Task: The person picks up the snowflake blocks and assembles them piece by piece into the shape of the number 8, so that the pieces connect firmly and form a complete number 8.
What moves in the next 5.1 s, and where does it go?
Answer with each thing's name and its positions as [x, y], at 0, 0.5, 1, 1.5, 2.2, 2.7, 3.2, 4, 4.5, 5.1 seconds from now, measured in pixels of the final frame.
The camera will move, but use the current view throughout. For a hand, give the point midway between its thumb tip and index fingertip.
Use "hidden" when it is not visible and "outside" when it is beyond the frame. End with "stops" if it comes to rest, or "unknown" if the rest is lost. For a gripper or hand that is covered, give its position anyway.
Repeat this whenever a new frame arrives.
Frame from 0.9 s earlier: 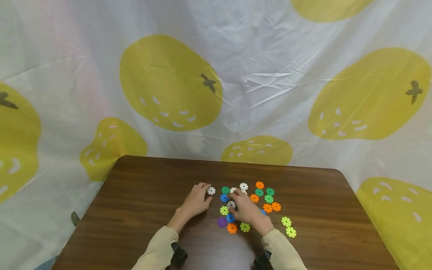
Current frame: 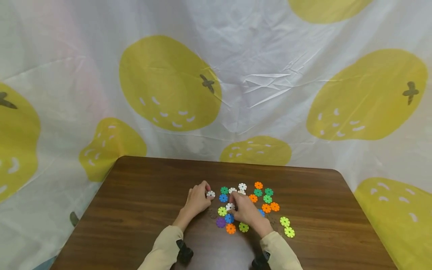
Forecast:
white snowflake block: [211, 195] [216, 200] [218, 202] [219, 207] [221, 207] [214, 206] [218, 205] stops
white snowflake block: [229, 207] [228, 204] [226, 204] [225, 207] [227, 209] [219, 209] [223, 207] [224, 206] [226, 209] [222, 210]
dark blue snowflake block: [238, 214] [238, 214] [238, 214] [238, 214] [238, 214] [238, 215] [238, 213] [232, 210] [231, 212] [228, 214]
left hand: [214, 191] [218, 193] [219, 194] [221, 198] [222, 199] [214, 197] [219, 196] stops
right hand: [232, 203] [232, 199] [230, 199] [230, 203] [231, 205] [238, 209] [238, 208] [234, 204] [234, 205] [231, 207]

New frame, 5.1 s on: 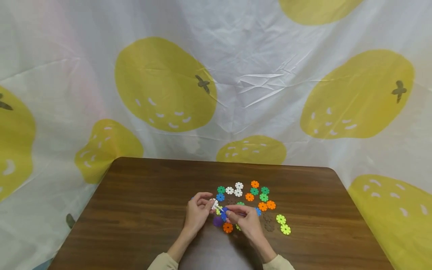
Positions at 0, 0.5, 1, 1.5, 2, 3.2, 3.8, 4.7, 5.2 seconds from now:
white snowflake block: [214, 204] [212, 197] [210, 193] [211, 192] [212, 193] [202, 189] [205, 187] stops
white snowflake block: [219, 208] [216, 203] [213, 201] [214, 200] [216, 201] [203, 197] [205, 194] [207, 196] [207, 198]
dark blue snowflake block: [225, 213] [220, 209] [217, 207] [217, 206] [218, 207] [206, 204] [207, 201] [208, 203] [209, 204]
light blue snowflake block: hidden hidden [227, 216] [226, 215] [224, 209] [211, 207] [211, 207] [212, 209] [212, 210]
left hand: [216, 195] [219, 203] [216, 201] [216, 200] [218, 200] [207, 197] [208, 195] [209, 197] [210, 198]
right hand: [227, 206] [226, 204] [228, 211] [230, 209] [227, 206] [219, 217] [222, 209] stops

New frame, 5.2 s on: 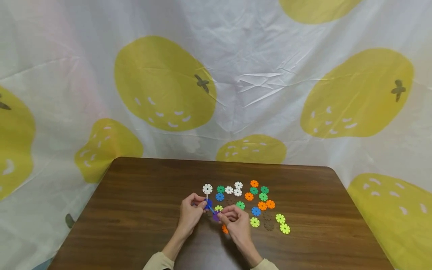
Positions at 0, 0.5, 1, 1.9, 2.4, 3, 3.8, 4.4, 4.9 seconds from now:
white snowflake block: [207, 189] [210, 186] [211, 182] [206, 180] [211, 178] [215, 178] [210, 180] [201, 173] [206, 172]
white snowflake block: [207, 197] [210, 195] [210, 190] [202, 186] [207, 185] [210, 184] [206, 185] [197, 179] [201, 178]
dark blue snowflake block: [209, 204] [212, 201] [210, 198] [200, 192] [203, 191] [207, 190] [203, 191] [194, 184] [197, 184]
light blue snowflake block: [212, 210] [215, 207] [213, 204] [202, 200] [205, 198] [209, 197] [204, 197] [195, 192] [198, 191]
purple snowflake block: [216, 215] [219, 213] [216, 211] [204, 207] [207, 205] [210, 204] [206, 205] [197, 199] [200, 198]
yellow-green snowflake block: [219, 208] [219, 208] [219, 209] [219, 210] [220, 214] [218, 207] [211, 208] [203, 203] [204, 203]
left hand: [210, 198] [212, 195] [210, 191] [205, 200] [208, 199] [211, 198] [207, 200] [199, 194] [200, 193]
right hand: [222, 209] [224, 207] [223, 205] [220, 205] [222, 209] [221, 204] [215, 205] [213, 207] [213, 214]

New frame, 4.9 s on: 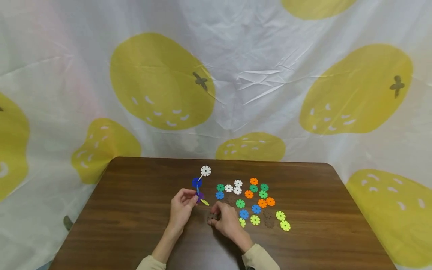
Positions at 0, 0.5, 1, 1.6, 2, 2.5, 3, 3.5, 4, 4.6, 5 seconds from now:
white snowflake block: [206, 171] [207, 171] [211, 174] [209, 172] [215, 173] [221, 174] [220, 172] [219, 171] [221, 172] stops
white snowflake block: [200, 177] [202, 177] [205, 179] [204, 177] [208, 177] [214, 176] [212, 174] [212, 173] [214, 174] stops
dark blue snowflake block: [197, 183] [198, 182] [200, 184] [199, 182] [203, 182] [208, 179] [206, 177] [207, 176] [208, 176] [209, 178] [211, 178]
light blue snowflake block: [198, 190] [198, 189] [200, 192] [199, 189] [202, 188] [205, 185] [202, 183] [202, 182] [204, 182] [206, 184] [207, 184]
brown snowflake block: [212, 217] [212, 209] [209, 211] [209, 208] [208, 209] [208, 206] [203, 204] [204, 203] [206, 203] stops
orange snowflake block: [226, 228] [226, 228] [226, 228] [226, 228] [226, 228] [226, 228] [228, 226] [227, 223] [217, 208] [214, 208] [213, 207]
left hand: [200, 192] [201, 191] [202, 193] [202, 192] [202, 191] [209, 200] [204, 198] [206, 197] [207, 198] [209, 200] [210, 200]
right hand: [214, 212] [215, 206] [213, 206] [214, 202] [215, 203] [215, 203] [230, 221] [232, 218] [221, 205] stops

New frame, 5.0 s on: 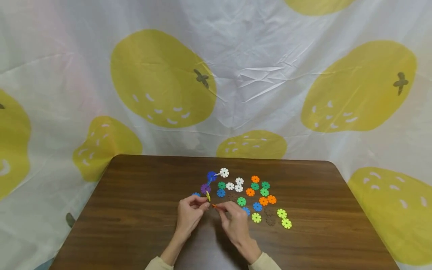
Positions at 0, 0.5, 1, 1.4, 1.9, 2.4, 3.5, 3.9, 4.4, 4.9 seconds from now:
white snowflake block: [224, 173] [221, 168] [219, 167] [222, 168] [227, 170] [230, 172] [236, 178] [223, 169] stops
white snowflake block: [217, 174] [214, 170] [212, 168] [214, 169] [219, 170] [221, 172] [228, 175] [216, 166] stops
dark blue snowflake block: [212, 176] [208, 171] [206, 170] [208, 170] [211, 171] [215, 173] [222, 173] [209, 165] stops
light blue snowflake block: [209, 182] [204, 177] [202, 176] [203, 176] [207, 176] [209, 178] [215, 176] [203, 168] [201, 167] [205, 166]
purple snowflake block: [206, 189] [201, 183] [198, 182] [199, 182] [202, 182] [205, 183] [209, 180] [196, 172] [195, 170] [199, 169]
yellow-green snowflake block: [208, 196] [202, 191] [200, 191] [200, 190] [202, 190] [205, 192] [207, 186] [194, 179] [192, 177] [197, 176]
brown snowflake block: [209, 202] [204, 198] [202, 197] [202, 198] [204, 198] [206, 199] [206, 194] [194, 186] [192, 185] [196, 184]
orange snowflake block: [214, 205] [211, 203] [208, 201] [208, 202] [209, 202] [212, 205] [208, 202] [196, 193] stops
yellow-green snowflake block: hidden [242, 219] [240, 220] [233, 215] [217, 209] [217, 209] [212, 207] [202, 199] [199, 198] [203, 197]
light blue snowflake block: [196, 194] [196, 194] [196, 194] [196, 194] [196, 194] [196, 194] [196, 194] [201, 202] [207, 210] [212, 219]
left hand: [211, 198] [206, 193] [204, 192] [204, 191] [205, 192] [208, 194] [212, 204] [203, 197] [200, 196] [204, 195]
right hand: [219, 203] [237, 209] [240, 216] [235, 210] [222, 205] [221, 206] [218, 203] [210, 196] [205, 207] [216, 213]

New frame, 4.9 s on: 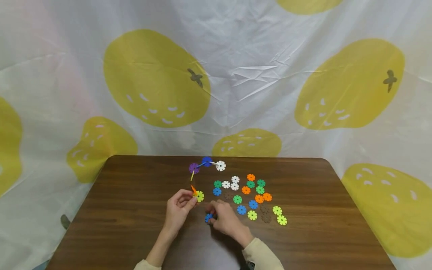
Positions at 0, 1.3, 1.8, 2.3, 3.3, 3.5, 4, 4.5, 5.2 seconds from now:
white snowflake block: [220, 166] [224, 170] [230, 173] [224, 170] [229, 173] [230, 176] stops
white snowflake block: [213, 163] [217, 167] [223, 169] [217, 166] [223, 169] stops
dark blue snowflake block: [207, 161] [210, 164] [216, 167] [211, 163] [217, 165] [219, 167] stops
light blue snowflake block: [200, 165] [204, 168] [210, 170] [205, 166] [209, 166] [211, 167] stops
purple snowflake block: [194, 168] [198, 171] [204, 173] [198, 168] [202, 167] [203, 168] stops
yellow-green snowflake block: [192, 175] [197, 177] [201, 179] [195, 175] [198, 175] stops
brown snowflake block: [192, 183] [195, 185] [200, 186] [193, 182] stops
light blue snowflake block: [209, 218] [210, 201] [212, 203] [206, 200] stops
light blue snowflake block: [217, 191] [217, 191] [217, 191] [217, 191] [220, 208] [217, 208] [214, 207] stops
right hand: [212, 211] [216, 199] [215, 200] [222, 196] [222, 204] [220, 203] [217, 202] stops

